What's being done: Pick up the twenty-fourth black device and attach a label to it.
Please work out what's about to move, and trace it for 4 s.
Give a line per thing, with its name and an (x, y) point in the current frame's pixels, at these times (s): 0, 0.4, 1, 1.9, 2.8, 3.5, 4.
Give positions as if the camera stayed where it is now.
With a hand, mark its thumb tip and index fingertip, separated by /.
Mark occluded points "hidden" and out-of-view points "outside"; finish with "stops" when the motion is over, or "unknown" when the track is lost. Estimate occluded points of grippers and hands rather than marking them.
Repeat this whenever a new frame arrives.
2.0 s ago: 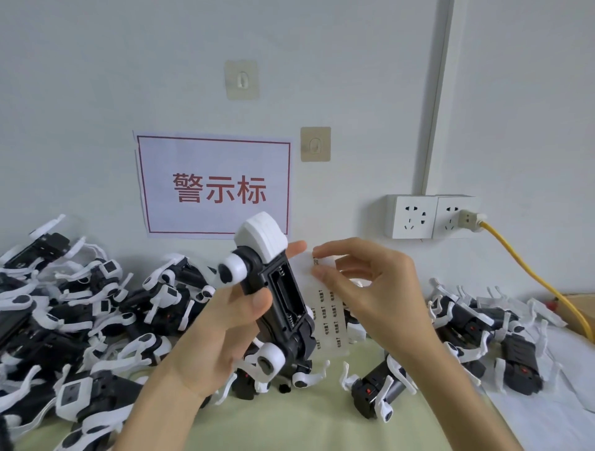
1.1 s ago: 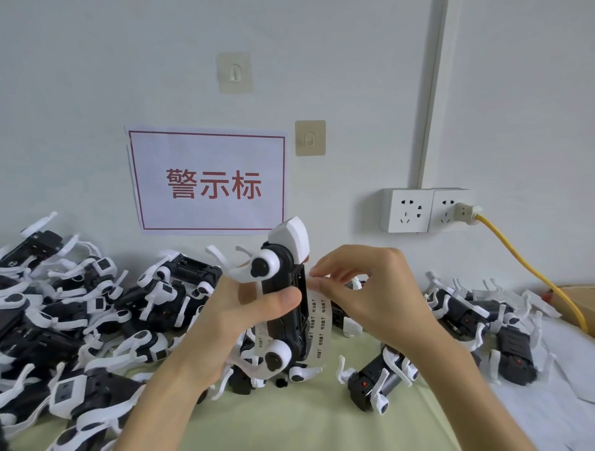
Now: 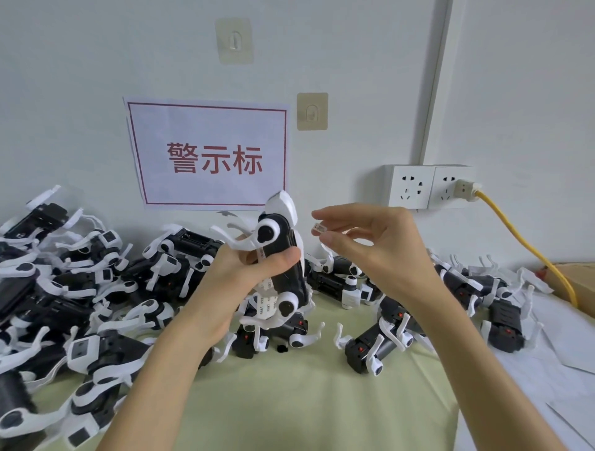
black and white robot dog device: (282, 260) (272, 244) (274, 275) (261, 258) (262, 257) (263, 239) (249, 222)
white label sheet: (268, 302) (289, 265) (307, 356) (248, 425) stops
small printed label: (320, 228) (319, 233) (306, 296) hidden (312, 234) (314, 219) (311, 192)
left hand: (298, 253)/(301, 243) (285, 240)/(292, 238) (282, 267)/(298, 275) (268, 246)/(286, 244) (261, 252)/(292, 233) (280, 231)/(286, 211) (228, 208)/(264, 209)
right hand: (323, 233)/(315, 215) (322, 239)/(319, 228) (312, 306)/(311, 293) (312, 286)/(281, 280) (314, 238)/(318, 226) (311, 225)/(315, 227) (281, 250)/(307, 195)

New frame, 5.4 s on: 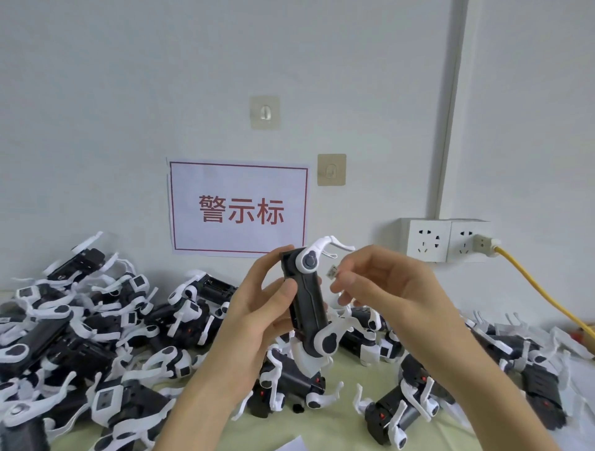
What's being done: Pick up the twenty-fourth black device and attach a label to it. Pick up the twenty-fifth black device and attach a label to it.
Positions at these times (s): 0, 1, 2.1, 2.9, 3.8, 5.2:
black and white robot dog device: (308, 305) (310, 308) (310, 306) (306, 319) (321, 357) (416, 415)
small printed label: (333, 272) (323, 290) (323, 289) hidden (334, 339) hidden
left hand: (300, 280)/(299, 252) (311, 292)/(304, 247) (311, 293)/(303, 247) (319, 293)/(316, 256) (337, 355)/(344, 296) (389, 389)/(386, 409)
right hand: (340, 276)/(340, 284) (326, 288)/(327, 303) (324, 285)/(326, 298) (311, 299)/(330, 318) (341, 288)/(325, 291) (529, 415)/(513, 414)

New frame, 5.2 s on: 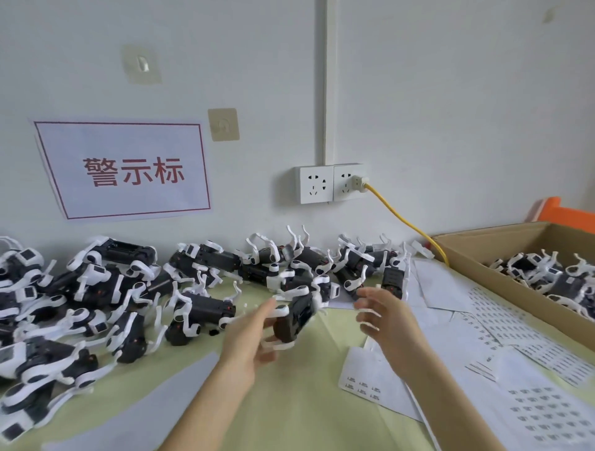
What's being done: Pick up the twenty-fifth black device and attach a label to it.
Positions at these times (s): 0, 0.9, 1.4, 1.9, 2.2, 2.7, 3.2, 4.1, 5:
black and white robot dog device: (296, 313) (272, 328) (242, 356) (267, 378) (240, 356) (277, 347) (275, 354) hidden (258, 372)
white label sheet: (149, 414) (149, 414) (149, 414) (149, 414) (149, 414) (153, 410) (151, 411) (229, 361) (234, 392)
left hand: (276, 300)/(276, 315) (261, 369)/(270, 364) (241, 347)/(272, 343) (268, 372)/(267, 375) (251, 354)/(251, 360) (223, 384)/(206, 364) (229, 372)/(212, 376) (176, 323)/(221, 317) (247, 369)/(257, 357)
right hand: (366, 295)/(355, 296) (277, 319)/(274, 305) (266, 355)/(250, 321) (271, 333)/(276, 351) (263, 350)/(251, 329) (298, 339)/(282, 328) (294, 337)/(288, 328) (250, 370)/(244, 343) (262, 352)/(261, 359)

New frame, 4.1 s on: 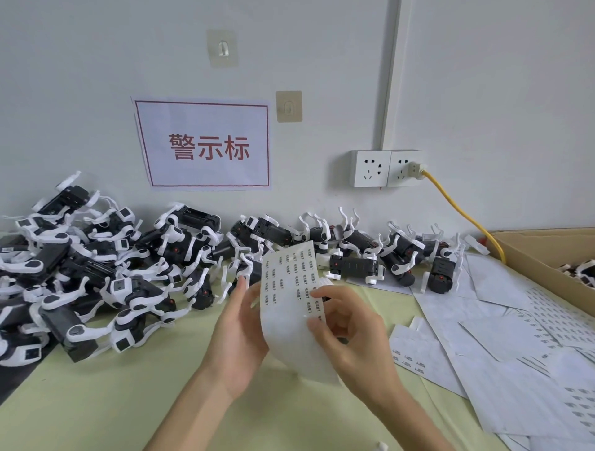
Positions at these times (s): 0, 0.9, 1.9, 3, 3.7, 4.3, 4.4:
black and white robot dog device: hidden (332, 313) (332, 313) (332, 313) (335, 307) (307, 340) (313, 341)
white label sheet: (295, 312) (296, 337) (273, 363) stops
small printed label: hidden (319, 303) (316, 317) (326, 297) (326, 293) (327, 289) (330, 286)
left hand: (250, 275)/(284, 277) (309, 321)/(317, 314) (309, 318)/(313, 318) (317, 320)/(326, 299) (291, 319)/(297, 289) (278, 295)/(304, 315) (296, 301)/(317, 323)
right hand: (312, 321)/(310, 297) (321, 310)/(322, 314) (320, 323)/(312, 290) (328, 299)/(326, 307) (322, 330)/(346, 281) (331, 324)/(332, 286) (335, 321)/(336, 283)

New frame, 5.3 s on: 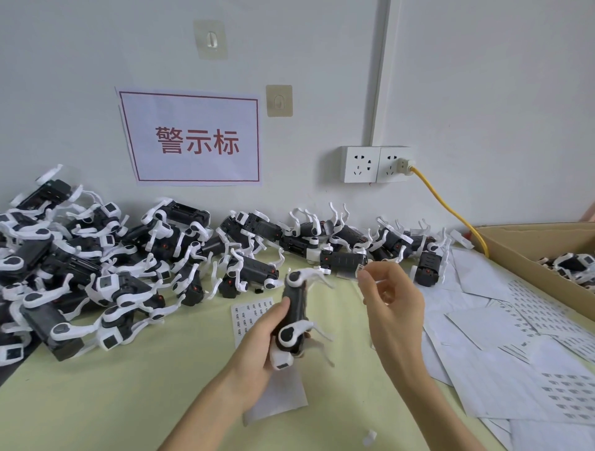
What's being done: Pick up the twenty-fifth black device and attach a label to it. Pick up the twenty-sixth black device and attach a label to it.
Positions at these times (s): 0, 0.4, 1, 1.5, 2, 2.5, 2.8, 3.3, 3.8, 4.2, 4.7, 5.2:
black and white robot dog device: (293, 316) (289, 305) (298, 312) (297, 314) (298, 313) (311, 321) (309, 320) (312, 319) (306, 316) (303, 343) (333, 294) outside
small printed label: (360, 270) (320, 290) (311, 302) (309, 303) (311, 305) (313, 306) (315, 307) (316, 302) (317, 297) (324, 330) hidden hidden
left hand: (293, 301)/(310, 318) (295, 307)/(306, 301) (309, 323)/(302, 299) (310, 327)/(296, 306) (308, 327)/(295, 306) (315, 328)/(319, 307) (313, 324)/(320, 305) (316, 317)/(328, 302) (310, 304)/(322, 308) (314, 323)/(323, 340) (242, 287)/(270, 303) (241, 299)/(258, 304)
right hand: (361, 272)/(360, 277) (317, 291)/(318, 298) (313, 303)/(316, 310) (313, 305)/(315, 315) (309, 305)/(320, 318) (311, 306)/(325, 313) (319, 298)/(331, 309) (319, 298)/(324, 303) (321, 307)/(324, 298) (338, 313)/(320, 293) (362, 281)/(340, 294) (413, 275)/(398, 270)

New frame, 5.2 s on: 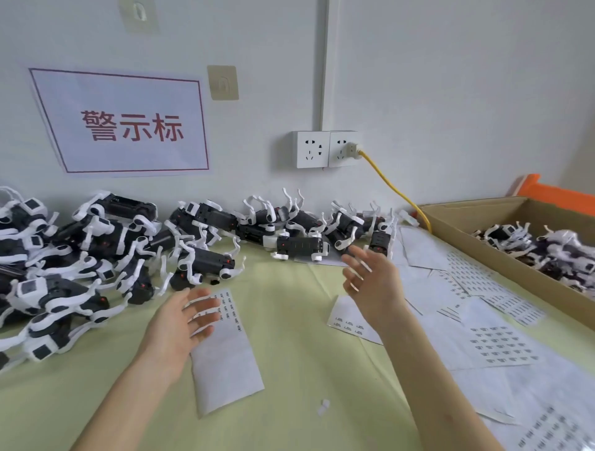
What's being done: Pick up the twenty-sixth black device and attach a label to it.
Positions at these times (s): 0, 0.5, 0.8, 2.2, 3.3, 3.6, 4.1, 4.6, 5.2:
black and white robot dog device: (139, 283) (139, 283) (138, 283) (260, 271) (202, 290) (147, 294) (139, 298) (166, 293) (207, 302)
white label sheet: (223, 353) (223, 353) (223, 353) (223, 353) (223, 353) (220, 351) (250, 307) (240, 294) (262, 296)
left hand: (192, 291)/(210, 295) (166, 301)/(119, 269) (153, 298)/(139, 290) (228, 284)/(246, 293) (190, 268)/(234, 285) (143, 269)/(184, 278) (138, 268)/(151, 302) (175, 262)/(202, 301) (226, 291)/(254, 287)
right hand: (361, 253)/(347, 250) (313, 281)/(302, 285) (313, 277)/(301, 282) (267, 285)/(274, 254) (231, 320)/(221, 288) (222, 372)/(217, 313) (250, 318)/(245, 291) (250, 306)/(244, 296) (260, 298)/(264, 283)

